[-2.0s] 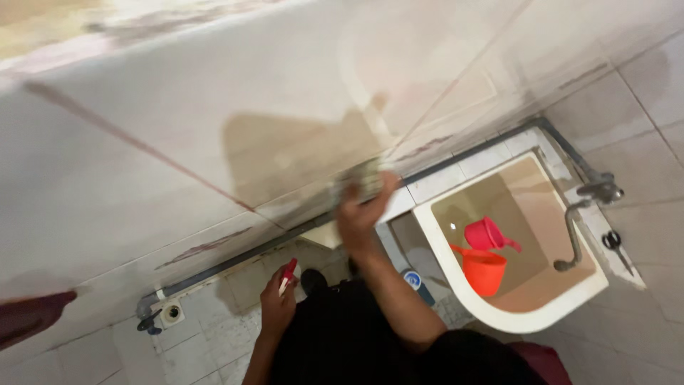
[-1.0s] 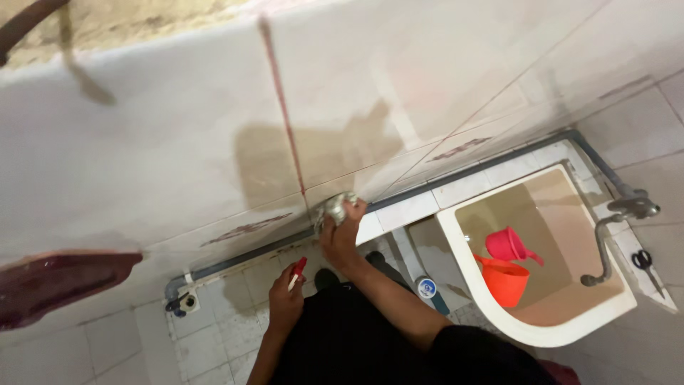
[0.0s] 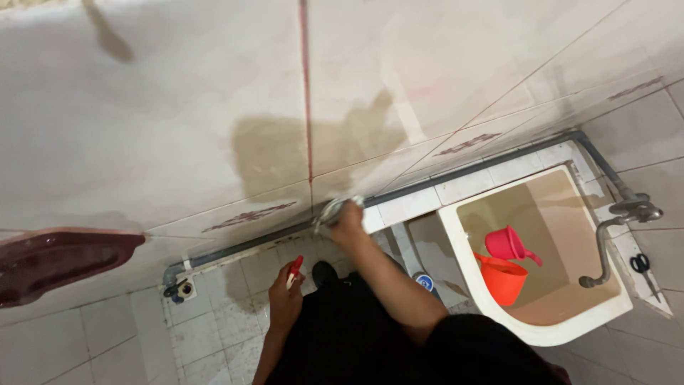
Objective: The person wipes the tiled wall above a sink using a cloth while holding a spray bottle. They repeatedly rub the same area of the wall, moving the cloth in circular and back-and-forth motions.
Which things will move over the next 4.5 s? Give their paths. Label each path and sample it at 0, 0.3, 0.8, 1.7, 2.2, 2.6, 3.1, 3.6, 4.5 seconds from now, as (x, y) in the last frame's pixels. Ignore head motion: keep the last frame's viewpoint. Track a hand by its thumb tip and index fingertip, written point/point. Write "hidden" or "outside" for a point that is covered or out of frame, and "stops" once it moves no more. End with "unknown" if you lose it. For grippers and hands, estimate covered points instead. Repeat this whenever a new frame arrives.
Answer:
green and white checked cloth: (335, 211) (373, 191) (389, 174) (410, 134) (447, 106) (396, 125) (371, 132) (424, 107) (447, 82)
spray bottle with red nozzle: (293, 273) (293, 275) (296, 277) (310, 243) (322, 226) (325, 210) (326, 196) (343, 193) (336, 192)
left hand: (296, 276)/(294, 261) (300, 276)/(294, 263) (299, 278)/(297, 264) (312, 245)/(312, 230) (326, 228)/(325, 213) (330, 213)/(327, 199) (332, 200)/(325, 183) (349, 193)/(339, 178) (347, 197)/(334, 175)
right hand: (350, 197)/(343, 195) (389, 184)/(391, 181) (404, 164)/(412, 162) (413, 126)/(416, 125) (438, 105)/(448, 100) (386, 125)/(402, 115) (366, 138)/(378, 126) (418, 106)/(429, 100) (458, 77)/(470, 72)

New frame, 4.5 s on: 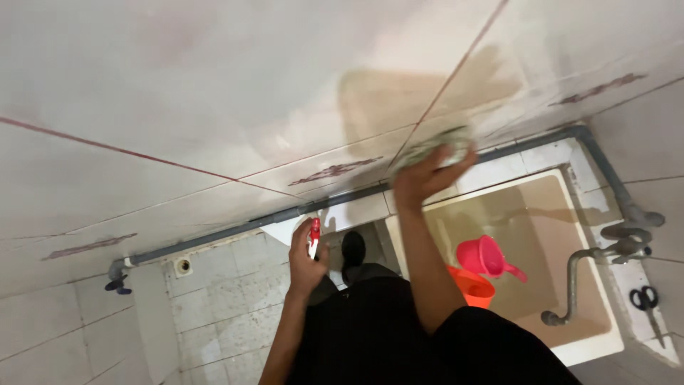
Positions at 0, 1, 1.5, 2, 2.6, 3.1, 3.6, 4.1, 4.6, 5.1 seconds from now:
green and white checked cloth: (438, 148) (466, 131) (461, 142) (438, 163) (412, 193) (305, 230) (289, 255) (391, 230) (348, 225) (354, 229)
spray bottle with red nozzle: (314, 240) (318, 242) (319, 242) (280, 270) (265, 295) (246, 313) (245, 326) (244, 355) (239, 372) (243, 382)
left hand: (326, 245)/(313, 221) (327, 247)/(317, 223) (328, 246)/(316, 224) (289, 267)/(283, 246) (272, 292)/(268, 274) (251, 310)/(248, 289) (250, 325)/(248, 301) (250, 352)/(244, 332) (244, 368)/(237, 348) (246, 378)/(242, 358)
right hand: (449, 147)/(464, 137) (465, 127)/(501, 119) (464, 131)/(499, 118) (441, 156)/(471, 148) (417, 186)/(439, 177) (305, 227)/(300, 229) (282, 260)/(277, 260) (384, 230)/(421, 225) (361, 222)/(364, 217) (363, 220)/(360, 212)

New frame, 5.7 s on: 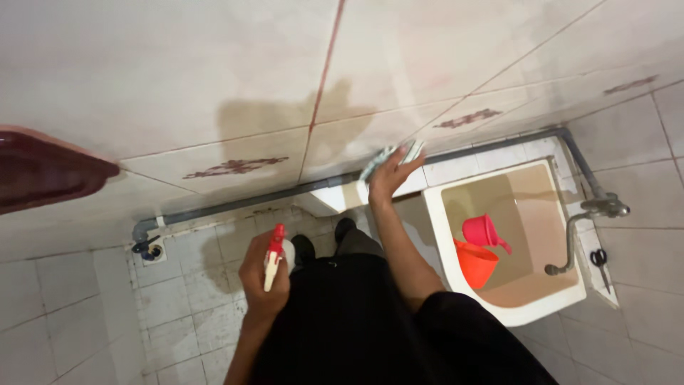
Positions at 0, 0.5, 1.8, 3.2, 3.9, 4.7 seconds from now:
green and white checked cloth: (390, 156) (372, 190) (390, 68) (330, 108) (400, 124) (430, 132)
spray bottle with red nozzle: (275, 256) (317, 260) (232, 259) (249, 263) (239, 268) (249, 266)
left hand: (279, 254)/(280, 230) (323, 254)/(327, 229) (237, 256)/(234, 231) (254, 263)/(254, 236) (244, 267)/(243, 241) (253, 266)/(254, 240)
right hand: (404, 148)/(424, 150) (375, 179)/(374, 178) (427, 58)/(489, 46) (311, 116)/(318, 100) (392, 118)/(424, 115) (436, 128)/(454, 135)

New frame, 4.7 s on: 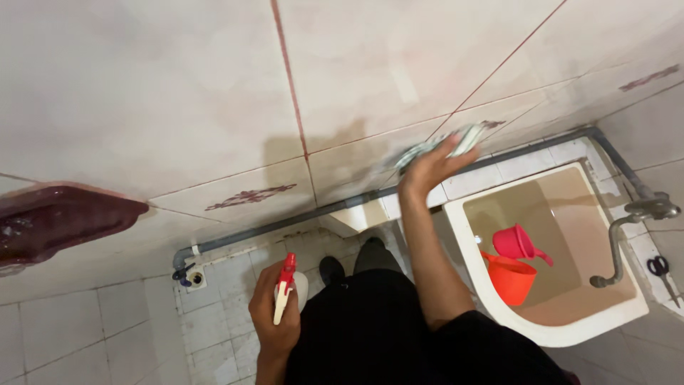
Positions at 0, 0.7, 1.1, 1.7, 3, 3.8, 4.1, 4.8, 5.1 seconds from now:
green and white checked cloth: (449, 142) (559, 93) (434, 126) (458, 89) outside (411, 20) outside outside (436, 53)
spray bottle with red nozzle: (286, 288) (291, 257) (302, 215) (322, 190) (348, 180) (346, 192) (341, 195) (340, 214) (324, 232)
left hand: (289, 288)/(288, 263) (294, 257)/(292, 235) (306, 215)/(307, 192) (322, 194)/(326, 173) (351, 182)/(347, 155) (350, 191)/(344, 170) (345, 195)/(339, 174) (341, 215)/(337, 195) (327, 232)/(322, 208)
right hand: (454, 138)/(474, 142) (561, 88)/(578, 94) (439, 121)/(455, 117) (451, 90)/(470, 90) (502, 15)/(530, 0) (397, 47)/(398, 21) outside outside (412, 63)/(427, 53)

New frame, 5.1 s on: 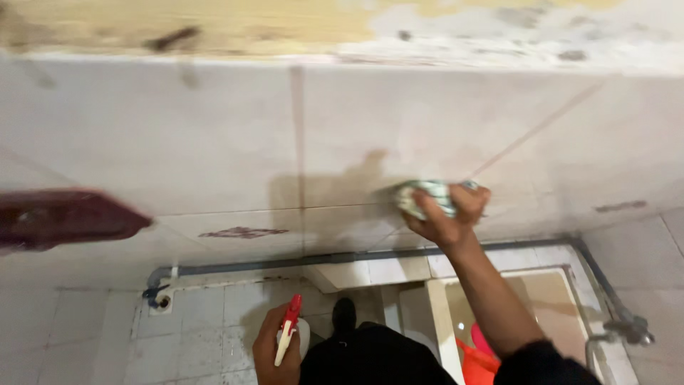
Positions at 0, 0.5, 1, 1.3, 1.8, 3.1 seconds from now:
green and white checked cloth: (427, 197) (343, 218) (238, 231) (139, 189) (224, 250) (296, 272)
spray bottle with red nozzle: (290, 328) (240, 339) (203, 364) (175, 377) outside (200, 372)
left hand: (293, 329)/(294, 303) (245, 342)/(244, 315) (211, 362)/(208, 338) (181, 375)/(175, 350) outside/(158, 380) (204, 367)/(198, 350)
right hand: (406, 196)/(419, 198) (327, 209)/(328, 213) (233, 223)/(214, 225) (135, 195)/(129, 180) (230, 259)/(197, 258) (301, 280)/(282, 268)

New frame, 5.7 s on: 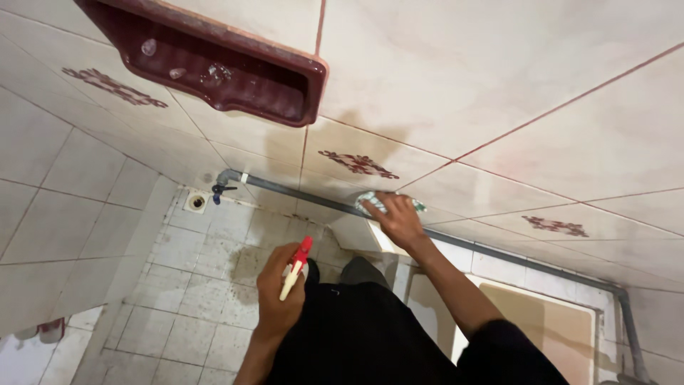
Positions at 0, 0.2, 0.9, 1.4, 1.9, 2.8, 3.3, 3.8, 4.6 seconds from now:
green and white checked cloth: (379, 202) (437, 173) (406, 117) (391, 156) (553, 185) (442, 247) (490, 233) (419, 192) (452, 218)
spray bottle with red nozzle: (296, 268) (297, 273) (295, 274) (271, 271) (278, 262) (383, 271) (379, 275) (325, 266) (320, 270)
left hand: (296, 268)/(298, 245) (299, 274)/(302, 252) (296, 277)/(299, 252) (275, 273)/(276, 250) (282, 264)/(283, 243) (382, 271)/(395, 252) (380, 275)/(392, 257) (328, 265)/(334, 243) (323, 269)/(327, 250)
right hand: (379, 205)/(363, 196) (430, 174)/(434, 168) (394, 117)/(420, 107) (375, 158)/(383, 150) (550, 183)/(582, 195) (446, 242)/(454, 242) (508, 238)/(512, 234) (420, 189)/(445, 186) (458, 215)/(469, 226)

